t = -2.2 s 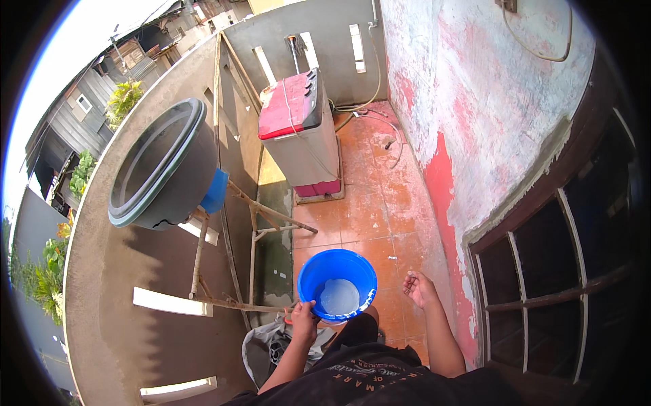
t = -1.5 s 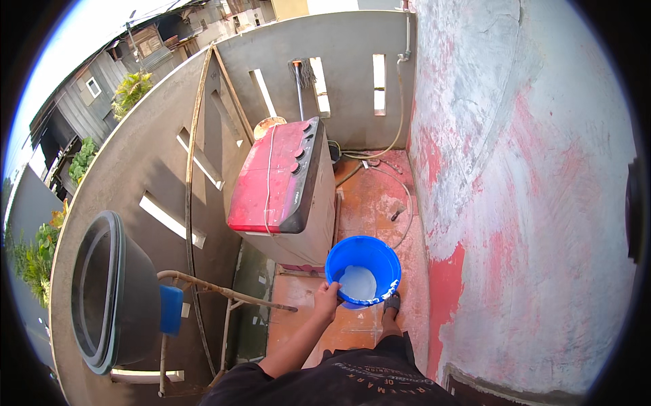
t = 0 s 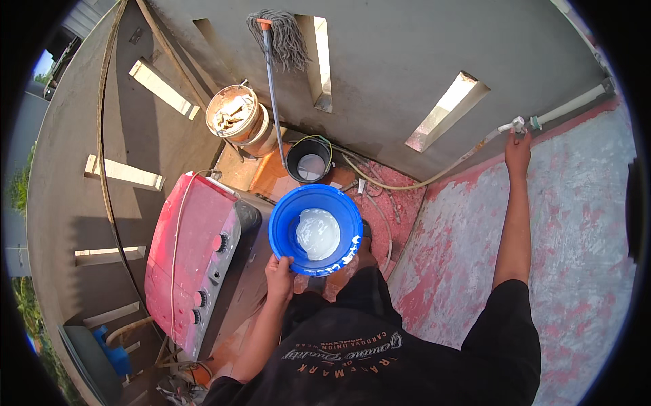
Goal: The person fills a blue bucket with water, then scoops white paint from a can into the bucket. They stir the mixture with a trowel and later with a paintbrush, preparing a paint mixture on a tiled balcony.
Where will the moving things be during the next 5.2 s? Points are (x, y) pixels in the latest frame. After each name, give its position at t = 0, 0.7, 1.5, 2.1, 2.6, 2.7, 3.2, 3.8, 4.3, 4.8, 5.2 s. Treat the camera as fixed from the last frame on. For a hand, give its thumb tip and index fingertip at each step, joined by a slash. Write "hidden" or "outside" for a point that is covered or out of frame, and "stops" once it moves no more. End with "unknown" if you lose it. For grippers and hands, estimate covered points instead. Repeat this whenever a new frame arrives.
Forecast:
blue plastic bucket: (315, 229) (331, 202) (322, 207) (327, 210) (331, 210) (331, 210) (327, 211) (330, 212) (328, 215) (326, 224) (324, 218)
yellowish water hose: (432, 180) (432, 180) (432, 180) (432, 180) (432, 180) (432, 180) (432, 180) (432, 180) (432, 180) (421, 195) (431, 205)
white water tap: (519, 125) (506, 111) (504, 113) (512, 120) (507, 117) (505, 115) (503, 115) (509, 120) (501, 117) hidden hidden
left hand: (289, 258)/(289, 250) (312, 227)/(311, 219) (304, 230)/(303, 222) (308, 232)/(307, 224) (313, 231)/(312, 224) (314, 231)/(313, 224) (310, 232)/(309, 225) (314, 232)/(312, 225) (312, 235)/(311, 228) (315, 239)/(313, 234) (315, 232)/(312, 228)
right hand: (510, 129)/(521, 132) (522, 135)/(524, 132) (531, 140)/(530, 136) (538, 145)/(537, 140) (537, 141)/(536, 139) (537, 140)/(535, 139) (536, 138)/(534, 140) (541, 140)/(539, 139) (531, 142)/(534, 138) (375, 188)/(377, 178) (388, 194)/(393, 187)

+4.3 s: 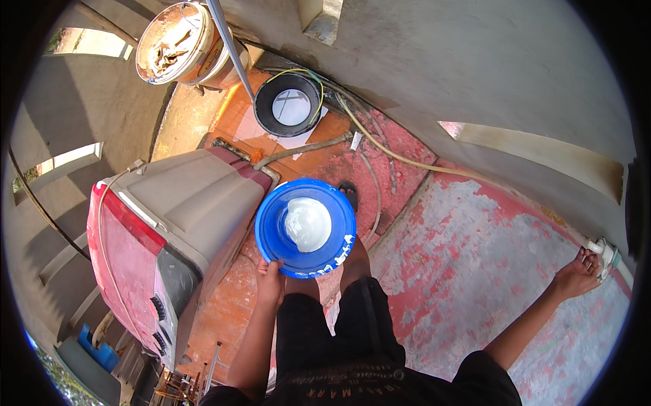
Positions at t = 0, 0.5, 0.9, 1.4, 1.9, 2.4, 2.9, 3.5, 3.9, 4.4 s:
blue plastic bucket: (305, 227) (302, 212) (300, 197) (301, 192) (285, 171) (279, 163) (278, 167) (273, 156) (275, 159) (277, 162)
yellowish water hose: (446, 171) (428, 170) (434, 181) (416, 180) (397, 230) (385, 255) (394, 257) (393, 250) (385, 256) (388, 256)
white water tap: (604, 252) hidden hidden hidden hidden (589, 250) stops
left hand: (280, 259)/(279, 246) (286, 239)/(283, 229) (286, 222)/(283, 213) (284, 215)/(283, 207) (271, 195)/(270, 189) (261, 188)/(260, 184) (261, 189)/(260, 188) (255, 177)/(256, 177) (259, 178)/(259, 179) (258, 183)/(258, 182)
right hand: (598, 264)/(602, 255) (374, 152)/(380, 139) (389, 161)/(397, 152) (366, 148)/(371, 150) (373, 218)/(379, 223) (360, 246)/(365, 256) (368, 236)/(372, 253) (358, 214)/(361, 236) (350, 231)/(357, 249) (364, 228)/(368, 250)

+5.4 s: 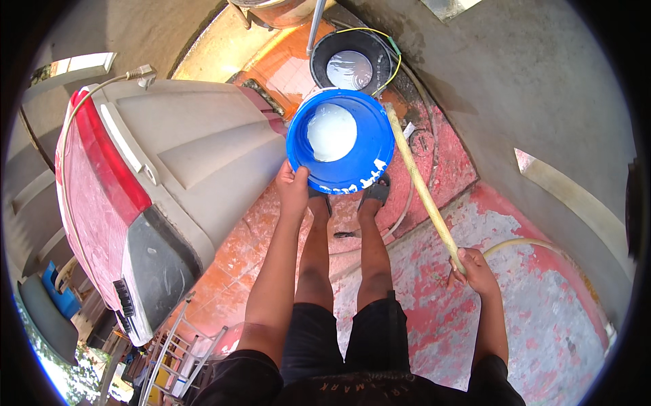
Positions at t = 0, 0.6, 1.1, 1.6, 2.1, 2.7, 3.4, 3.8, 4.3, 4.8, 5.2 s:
blue plastic bucket: (340, 141) (335, 130) (338, 126) (335, 136) (348, 147) (363, 156) (375, 218) (368, 232) (342, 295) (205, 396) (182, 394)
yellowish water hose: (461, 270) (471, 266) (456, 282) (469, 230) (471, 189) (491, 185) (491, 185) (491, 185) (491, 185) (491, 185) hidden
left hand: (304, 167)/(304, 162) (302, 156)/(300, 155) (304, 149)/(304, 146) (299, 162)/(299, 154) (308, 184)/(305, 162) (309, 205)/(306, 179) (302, 268)/(299, 252) (292, 287)/(291, 267) (277, 340)/(270, 331) (218, 405)/(211, 399) (203, 404)/(199, 401)
right hand: (462, 244)/(455, 265) (480, 243)/(465, 265) (460, 261)/(455, 281) (441, 178)/(437, 191) (424, 153)/(427, 149) unknown

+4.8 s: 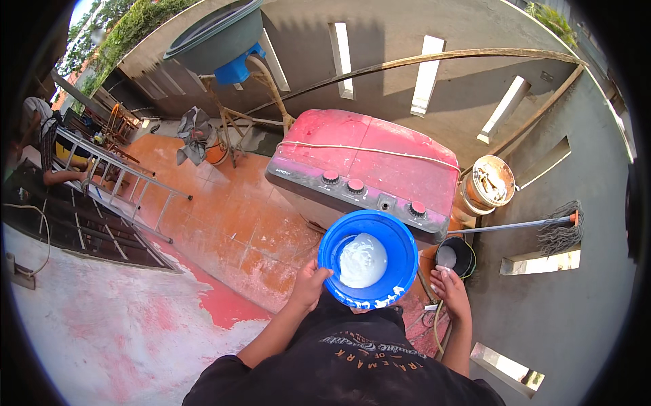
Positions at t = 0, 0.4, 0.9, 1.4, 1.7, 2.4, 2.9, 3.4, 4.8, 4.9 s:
blue plastic bucket: (367, 260) (241, 226) (191, 200) (159, 180) (154, 157) (142, 132) (141, 121) (136, 114) (120, 113) (119, 114)
left hand: (330, 271)/(330, 264) (220, 248)/(220, 243) (178, 220)/(177, 217) (149, 195)/(148, 194) (145, 170)/(145, 169) (133, 139)/(133, 139) (133, 127)/(134, 127) (129, 120)/(129, 120) (115, 117)/(115, 117) (114, 118)/(114, 118)
right hand: (444, 271)/(437, 267) (279, 216)/(283, 200) (216, 181)/(220, 172) (177, 162)/(181, 153) (169, 144)/(172, 136) (155, 121)/(159, 117) (149, 113)/(153, 110) (144, 108)/(147, 107) (126, 107)/(128, 107) (125, 108)/(127, 108)

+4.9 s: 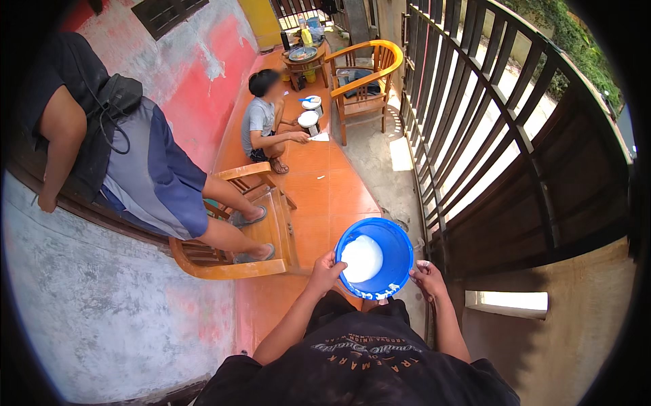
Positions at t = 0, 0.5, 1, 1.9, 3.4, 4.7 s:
blue plastic bucket: (374, 258) (354, 203) (331, 189) (347, 181) (352, 179) (358, 179)
wooden-handled metal trowel: (316, 137) (316, 137) (316, 137) (361, 142) (356, 184) (356, 181)
left hand: (346, 264)/(346, 259) (333, 213)/(333, 210) (324, 199)/(323, 196) (334, 187)/(335, 184) (341, 180)/(341, 181) (345, 178)/(345, 179)
right hand: (412, 273)/(416, 263) (397, 198)/(397, 197) (318, 136)/(315, 152) (365, 145)/(363, 149) (361, 188)/(362, 189) (360, 187)/(362, 188)

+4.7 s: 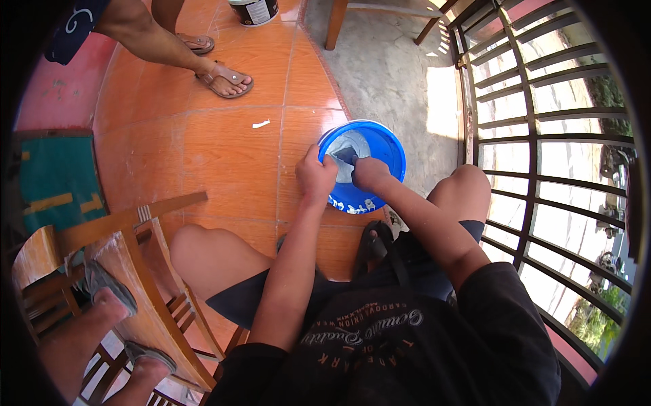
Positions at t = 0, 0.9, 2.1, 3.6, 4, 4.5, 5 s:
blue plastic bucket: (361, 166) (346, 170) (343, 172) (347, 170) stops
wooden-handled metal trowel: (351, 159) (349, 160) (334, 162) (350, 176) (346, 157) (340, 173) (336, 159)
left hand: (325, 155)/(323, 156) (311, 158)/(312, 152) (306, 157)/(306, 150) (312, 154)/(309, 149) (316, 152)/(313, 149) (315, 152)/(314, 146) (310, 150)/(310, 146)
right hand: (358, 173)/(360, 172) (358, 173)/(359, 171) (343, 177)/(341, 166) (356, 187)/(357, 183) (351, 167)/(355, 166) (344, 179)/(345, 177) (344, 174)/(341, 167)

